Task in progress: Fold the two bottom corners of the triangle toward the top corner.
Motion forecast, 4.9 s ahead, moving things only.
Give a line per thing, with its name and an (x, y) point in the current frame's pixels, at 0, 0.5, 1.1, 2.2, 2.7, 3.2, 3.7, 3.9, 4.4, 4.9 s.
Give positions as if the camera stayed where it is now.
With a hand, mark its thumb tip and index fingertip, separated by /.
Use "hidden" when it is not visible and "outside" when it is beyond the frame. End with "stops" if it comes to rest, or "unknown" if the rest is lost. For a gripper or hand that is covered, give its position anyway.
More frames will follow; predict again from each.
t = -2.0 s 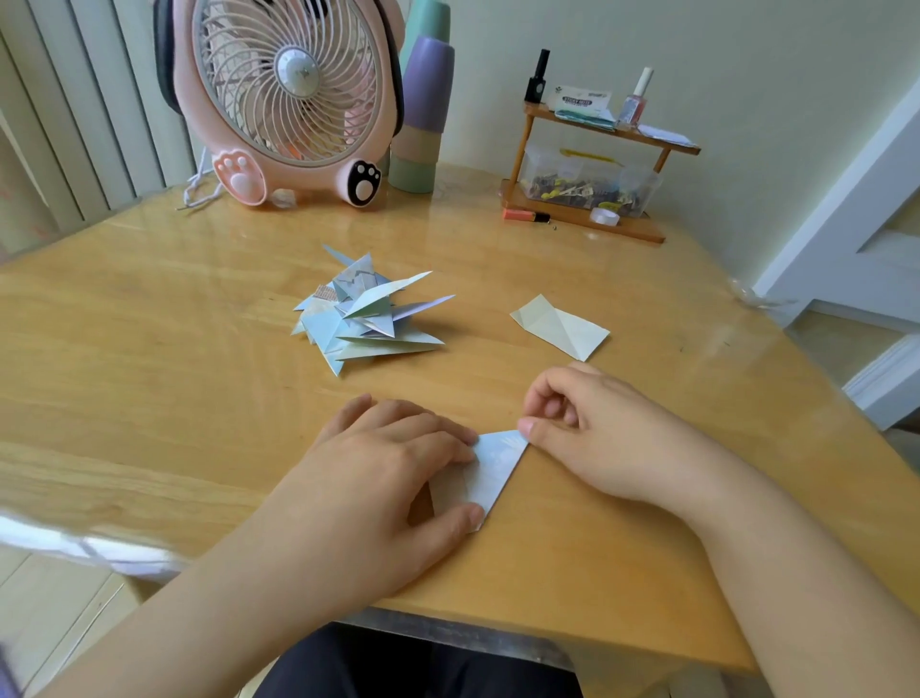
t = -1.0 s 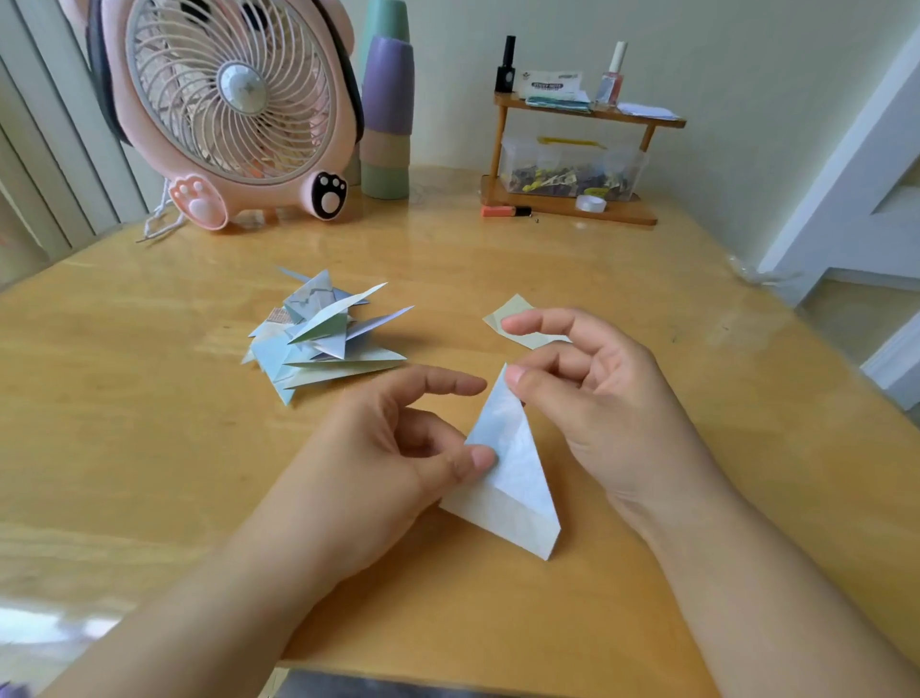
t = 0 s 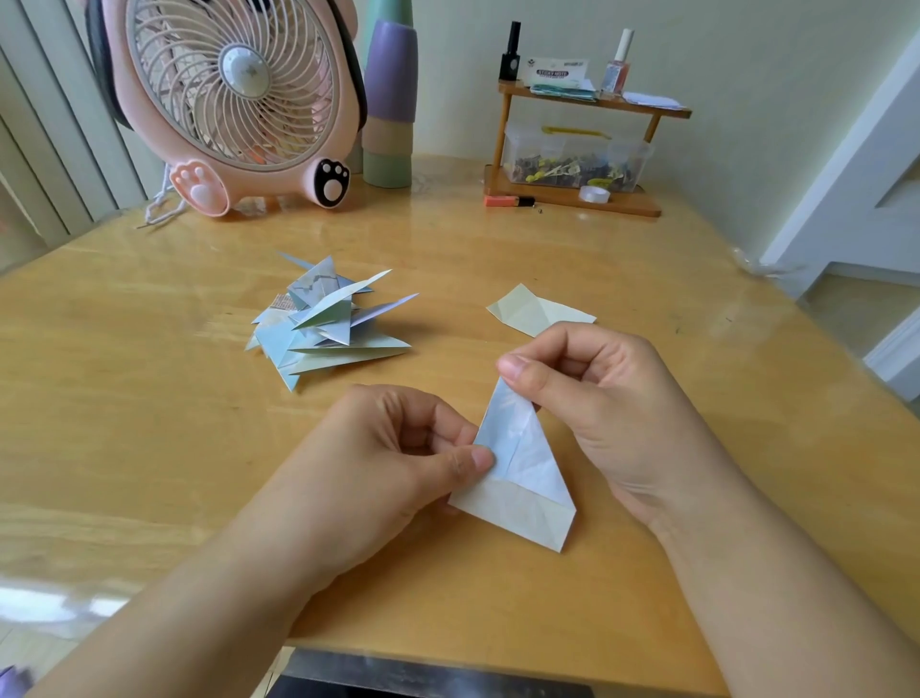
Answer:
light blue patterned folded paper: (517, 468) (511, 449) (475, 443) (459, 487) (472, 479) (467, 480) (464, 483) (469, 482) (435, 475) (439, 477)
left hand: (497, 452)/(481, 469) (497, 439)/(484, 456) (383, 467)/(439, 431) (394, 520)/(444, 503) (463, 480)/(434, 498) (446, 472)/(413, 494) (430, 463)/(448, 446) (437, 465)/(459, 455) (392, 455)/(452, 434) (402, 463)/(449, 447)
right hand: (494, 361)/(501, 377) (523, 352)/(492, 374) (471, 424)/(479, 433) (489, 518)/(487, 514) (483, 488)/(495, 501) (475, 479)/(522, 498) (513, 477)/(536, 473) (511, 475)/(519, 493) (425, 488)/(428, 515) (438, 494)/(452, 520)

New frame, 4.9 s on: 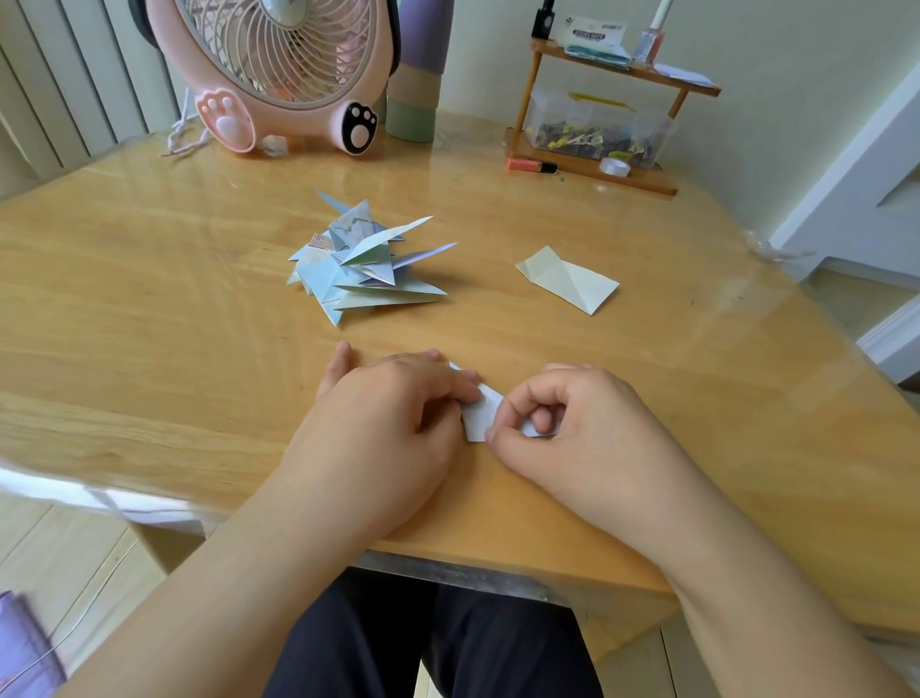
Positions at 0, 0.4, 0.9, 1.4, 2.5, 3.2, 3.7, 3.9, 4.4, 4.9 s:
light blue patterned folded paper: (482, 412) (500, 417) (505, 413) (510, 428) (533, 190) (528, 196) (507, 230) (503, 234) (507, 231) (508, 239)
left hand: (446, 397)/(490, 386) (482, 416)/(492, 387) (505, 440)/(497, 399) (503, 446)/(511, 398) (539, 228)/(546, 202) (550, 232)/(525, 228) (555, 259)/(558, 232) (550, 262)/(545, 242) (553, 260)/(553, 244) (553, 268)/(550, 253)
right hand: (480, 427)/(496, 449) (543, 424)/(555, 443) (542, 408)/(541, 397) (528, 451)/(522, 403) (558, 258)/(540, 244) (555, 228)/(587, 202) (546, 250)/(588, 201) (545, 249)/(579, 211) (571, 242)/(553, 259) (567, 249)/(570, 262)

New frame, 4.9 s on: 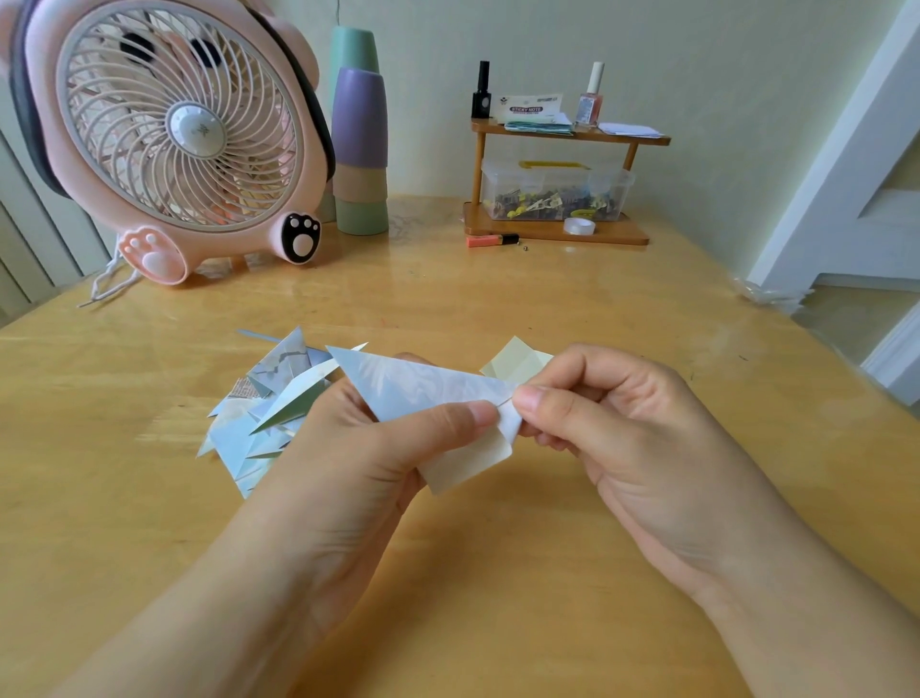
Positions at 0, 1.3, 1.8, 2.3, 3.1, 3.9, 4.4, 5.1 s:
light blue patterned folded paper: (434, 400) (431, 409) (435, 410) (442, 439) (487, 623) (493, 614) (493, 617) (490, 621)
left hand: (499, 430)/(491, 411) (488, 425)/(459, 400) (491, 438)/(481, 393) (489, 461)/(469, 400) (526, 693)/(510, 593) (511, 696)/(504, 616) stops
right hand: (514, 402)/(519, 423) (496, 419)/(496, 441) (500, 406)/(508, 434) (499, 447)/(510, 473) (490, 566)/(513, 579) (513, 551)/(532, 566) (518, 575)/(539, 591) (515, 606)/(544, 626)

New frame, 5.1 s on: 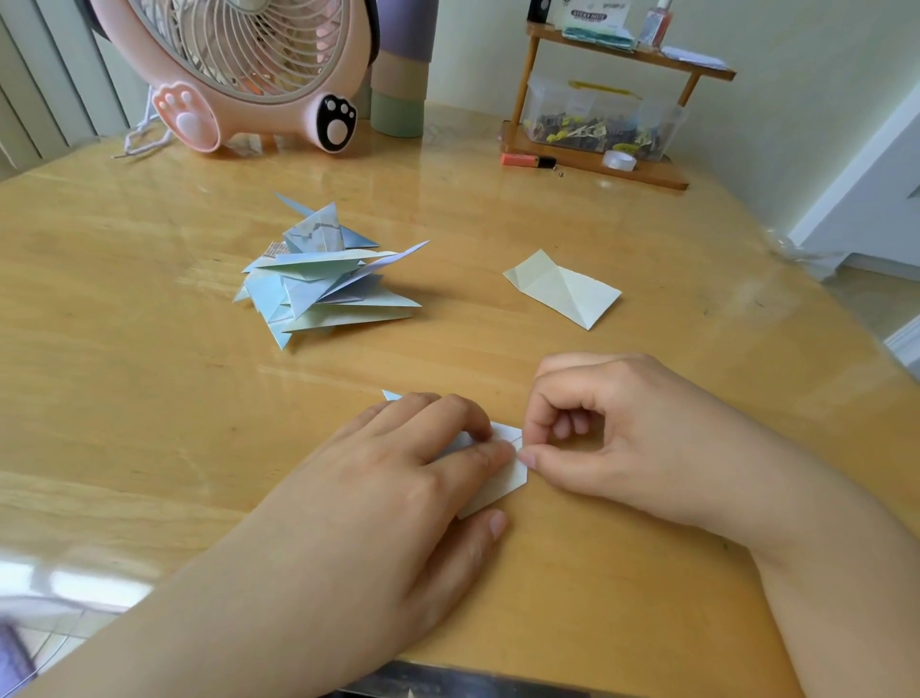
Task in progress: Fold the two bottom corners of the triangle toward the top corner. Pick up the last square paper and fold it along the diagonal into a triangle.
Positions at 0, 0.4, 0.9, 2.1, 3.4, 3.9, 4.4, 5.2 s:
light blue patterned folded paper: (492, 463) (492, 460) (469, 434) (467, 434) (459, 419) (456, 416) (437, 368) (314, 258)
left hand: (501, 511)/(507, 463) (505, 516)/(501, 471) (462, 446)/(425, 475) (438, 450)/(473, 378) (421, 446)/(458, 392) (420, 440)/(452, 363) (431, 392)/(449, 380) (502, 244)/(505, 227)
right hand: (514, 458)/(541, 468) (527, 427)/(537, 434) (500, 431)/(509, 439) (488, 434)/(496, 426) (514, 391)/(516, 408) (475, 409)/(483, 378) (486, 384)/(493, 364) (591, 299)/(613, 262)

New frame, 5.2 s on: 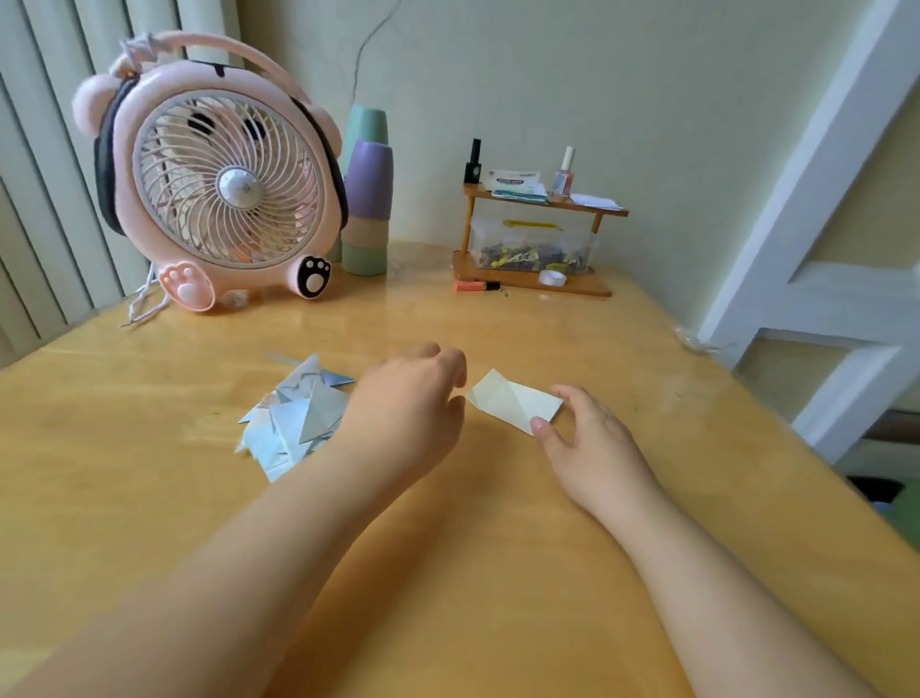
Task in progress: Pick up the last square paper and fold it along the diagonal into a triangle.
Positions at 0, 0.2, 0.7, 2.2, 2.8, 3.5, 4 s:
pale green square origami paper: (513, 402) (516, 401) (520, 400) (524, 340) (527, 336) (530, 349) (532, 361)
left hand: (458, 381)/(460, 366) (460, 394)/(467, 382) (459, 371)/(443, 347) (471, 376)/(487, 352) (489, 369)/(485, 369) (500, 379)/(498, 364) (489, 381)/(497, 373)
right hand: (537, 413)/(552, 379) (538, 405)/(561, 369) (542, 383)/(547, 338) (520, 396)/(506, 352) (527, 359)/(534, 359) (520, 353)/(541, 362) (528, 368)/(558, 314)

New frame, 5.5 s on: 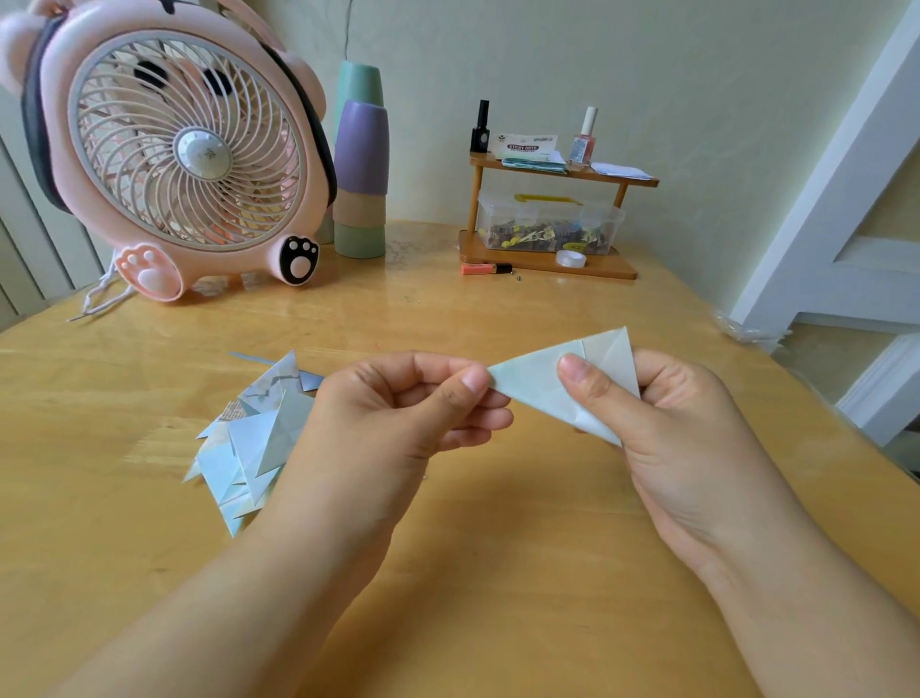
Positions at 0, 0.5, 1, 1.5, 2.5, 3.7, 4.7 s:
pale green square origami paper: (572, 380) (580, 376) (573, 380) (569, 381) (558, 387) (551, 396) (556, 396)
left hand: (490, 379)/(500, 378) (487, 381)/(501, 377) (488, 380)/(491, 373) (496, 387)/(508, 389) (504, 389)/(498, 330) (494, 392)/(505, 386) (505, 392)/(510, 351)
right hand: (564, 367)/(546, 389) (571, 363)/(544, 366) (560, 367)/(539, 374) (560, 366)/(535, 371) (560, 371)/(525, 379) (544, 379)/(527, 406) (545, 381)/(521, 399)

